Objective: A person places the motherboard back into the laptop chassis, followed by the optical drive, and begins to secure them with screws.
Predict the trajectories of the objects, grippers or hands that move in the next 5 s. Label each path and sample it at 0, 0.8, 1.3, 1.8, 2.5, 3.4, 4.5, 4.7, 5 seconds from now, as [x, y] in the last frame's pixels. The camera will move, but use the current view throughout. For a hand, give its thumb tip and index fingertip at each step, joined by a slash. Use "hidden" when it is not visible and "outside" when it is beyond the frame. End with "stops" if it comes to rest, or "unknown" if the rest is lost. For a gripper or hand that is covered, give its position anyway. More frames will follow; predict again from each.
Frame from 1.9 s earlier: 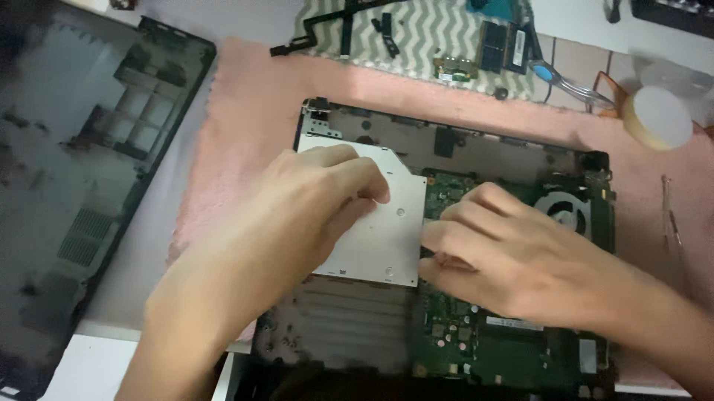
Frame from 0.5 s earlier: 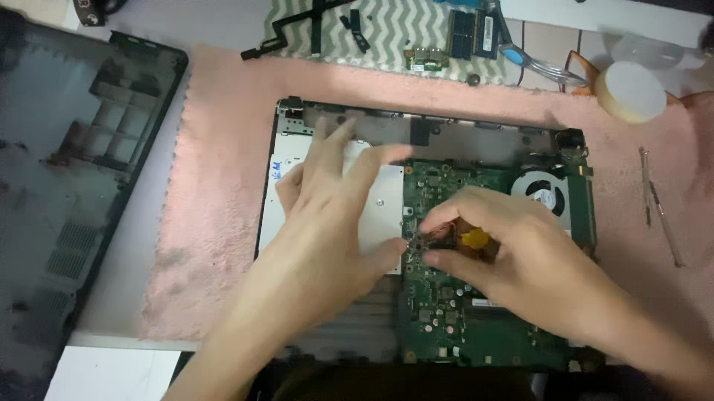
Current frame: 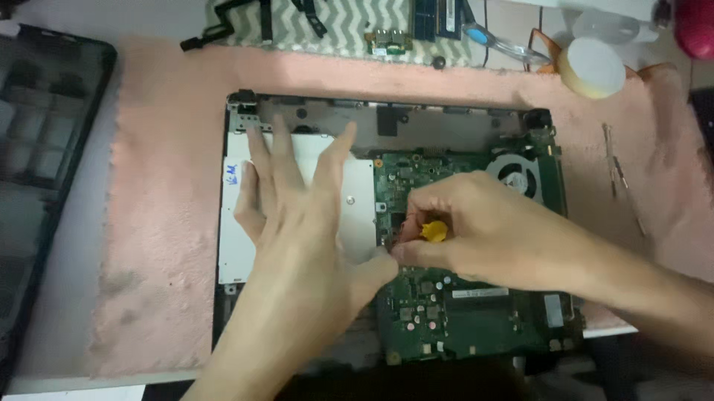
yellow coin-cell battery with wires: [434, 231] [433, 242] [438, 236] [422, 222] [422, 222] [418, 214] [411, 220] [413, 222] [410, 214]
left hand: [390, 259]/[357, 133] [396, 265]/[350, 133] [362, 237]/[360, 141] [404, 262]/[408, 210] [392, 253]/[412, 206] [382, 231]/[380, 161] [367, 228]/[398, 203] [367, 239]/[395, 201] [385, 239]/[393, 202]
right hand: [394, 256]/[405, 265] [401, 259]/[424, 270] [445, 270]/[424, 222] [452, 245]/[425, 203] [446, 278]/[426, 226] [427, 259]/[419, 225] [430, 260]/[410, 222] [428, 262]/[418, 230] [426, 250]/[418, 227]

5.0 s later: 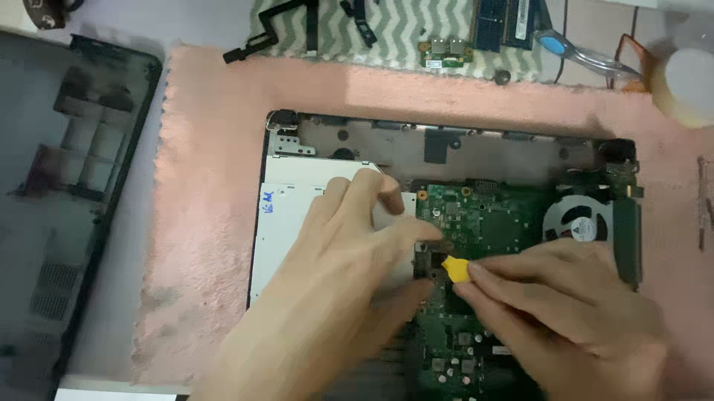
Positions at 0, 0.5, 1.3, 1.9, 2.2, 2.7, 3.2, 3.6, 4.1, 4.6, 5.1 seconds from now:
yellow coin-cell battery with wires: [456, 270] [451, 270] [461, 297] [462, 290] [462, 290] [461, 301] [437, 319] [442, 320] [434, 317] [473, 303] [460, 287]
left hand: [424, 286]/[437, 248] [427, 286]/[429, 250] [423, 288]/[436, 232] [431, 269]/[449, 254] [431, 275]/[447, 254] [444, 289]/[455, 266] [433, 294]/[479, 298] [443, 281]/[491, 238] [388, 276]/[482, 256] [382, 292]/[455, 233] [448, 329]/[474, 252]
right hand: [468, 298]/[461, 273] [462, 305]/[460, 278] [474, 334]/[462, 304] [498, 318]/[482, 281] [553, 288]/[537, 254] [580, 290]/[570, 267] [566, 295]/[554, 273] [510, 326]/[502, 295] [443, 342]/[432, 307] [480, 316]/[452, 290] [476, 286]/[473, 270]

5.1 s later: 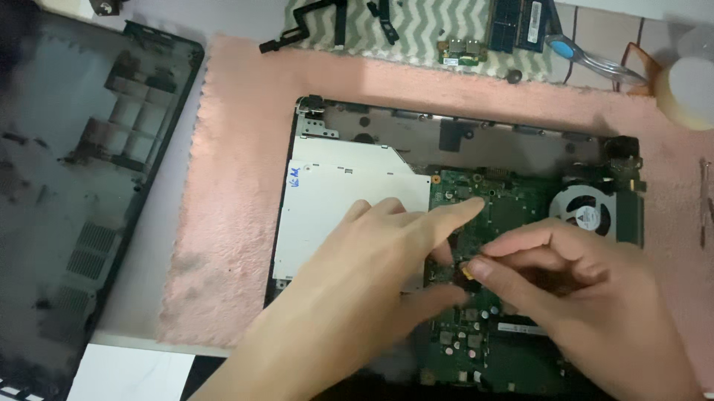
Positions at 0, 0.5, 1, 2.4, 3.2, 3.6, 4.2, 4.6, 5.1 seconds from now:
yellow coin-cell battery with wires: [467, 271] [473, 266] [473, 278] [457, 338] [461, 277] [418, 239] [478, 267] [481, 262] [480, 291]
left hand: [456, 300]/[483, 228] [470, 317]/[498, 213] [424, 282]/[477, 221] [405, 330]/[442, 266] [429, 325]/[392, 333] [403, 312]/[365, 325] [428, 280]/[421, 208] [469, 284]/[466, 275] [410, 345]/[456, 178]
right hand: [482, 267]/[480, 254] [482, 277]/[478, 253] [470, 303]/[479, 262] outside/[470, 343] [501, 300]/[454, 259] [434, 252]/[417, 219] [501, 285]/[469, 254] [549, 272]/[528, 253] outside

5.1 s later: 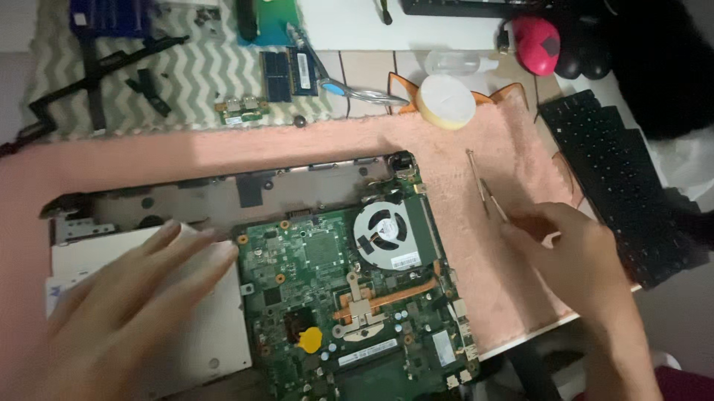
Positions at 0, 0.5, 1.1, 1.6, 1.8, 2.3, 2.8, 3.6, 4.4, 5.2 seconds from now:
thin metal screwdriver: [498, 207] [462, 209] [241, 271] [241, 273] [244, 278] [277, 273] [263, 276] [234, 282] hidden [238, 290]
left hand: outside/[243, 239] [254, 378]/[228, 237] [249, 381]/[227, 299] [246, 379]/[222, 298] [249, 377]/[226, 294] [247, 377]/[234, 292] [247, 379]/[235, 280] [248, 382]/[237, 291] [237, 385]/[234, 283] [244, 384]/[224, 292]
right hand: [510, 230]/[510, 214] [503, 216]/[497, 194] [226, 285]/[222, 279] [235, 283]/[218, 274] [236, 290]/[224, 272] [272, 293]/[259, 273] [224, 323]/[170, 289] [255, 279]/[223, 234] [229, 334]/[221, 281] [223, 284]/[237, 267]

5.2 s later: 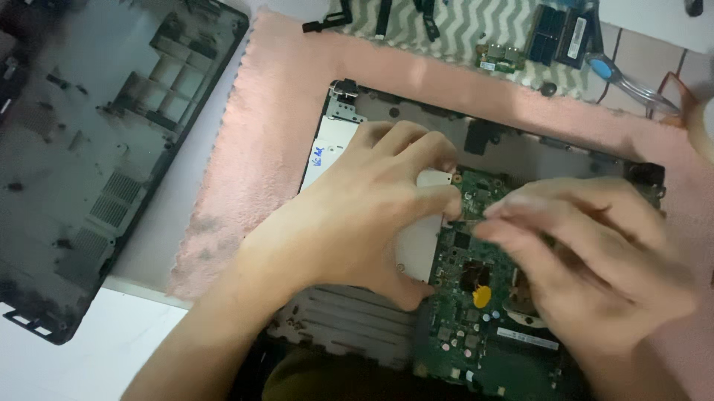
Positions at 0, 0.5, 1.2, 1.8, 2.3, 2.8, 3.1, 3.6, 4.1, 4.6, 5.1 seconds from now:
yellow coin-cell battery with wires: [482, 296] [482, 296] [482, 296] [482, 296] [482, 296] [482, 296] [482, 296] hidden hidden hidden [472, 272]
silver optical drive: [371, 200] [371, 200] [356, 193] [347, 191] stops
thin metal screwdriver: [480, 222] [556, 206] [507, 201] [461, 211] [430, 217] [452, 219] [445, 219] [454, 216] [484, 232] [472, 245] hidden
left hand: [427, 301]/[449, 218] [423, 310]/[449, 220] [415, 286]/[431, 214] [408, 300]/[447, 190] [410, 294]/[404, 274] [424, 295]/[407, 283] [430, 295]/[401, 296] [429, 295]/[406, 284] [435, 305]/[421, 285] [432, 303]/[427, 282] [420, 307]/[419, 272]
right hand: [473, 210]/[501, 201] [553, 215]/[568, 155] [501, 204]/[482, 179] [460, 296]/[442, 275] [414, 252]/[459, 271] [422, 242]/[432, 260] [427, 229]/[448, 267] [437, 235]/[460, 269] [453, 254]/[446, 262] [450, 260]/[428, 244] [470, 294]/[428, 240]

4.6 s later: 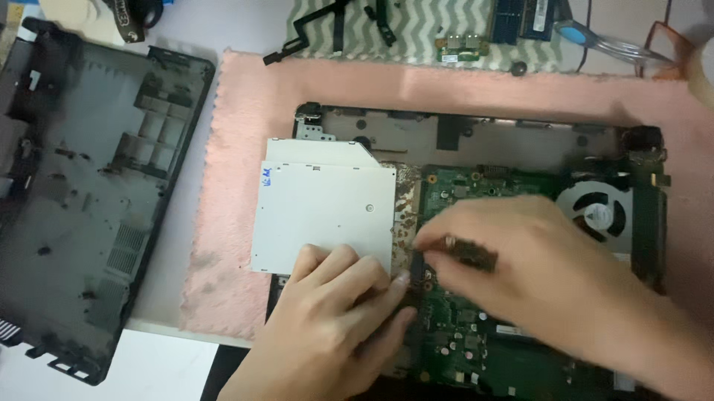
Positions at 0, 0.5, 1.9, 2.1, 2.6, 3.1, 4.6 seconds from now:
silver optical drive: [325, 209] [323, 208] [339, 207] [346, 210] [354, 210] [354, 210] [346, 214]
left hand: [412, 307]/[406, 286] [406, 312]/[401, 277] [352, 291]/[372, 153] [349, 295]/[380, 155] [377, 294]/[398, 199] [383, 283]/[395, 199] [414, 291]/[391, 216]
right hand: [429, 261]/[409, 246] [461, 291]/[411, 242] [472, 297]/[436, 257] [472, 292]/[436, 253] [464, 298]/[430, 250] [434, 269]/[453, 249] [458, 284]/[429, 237]

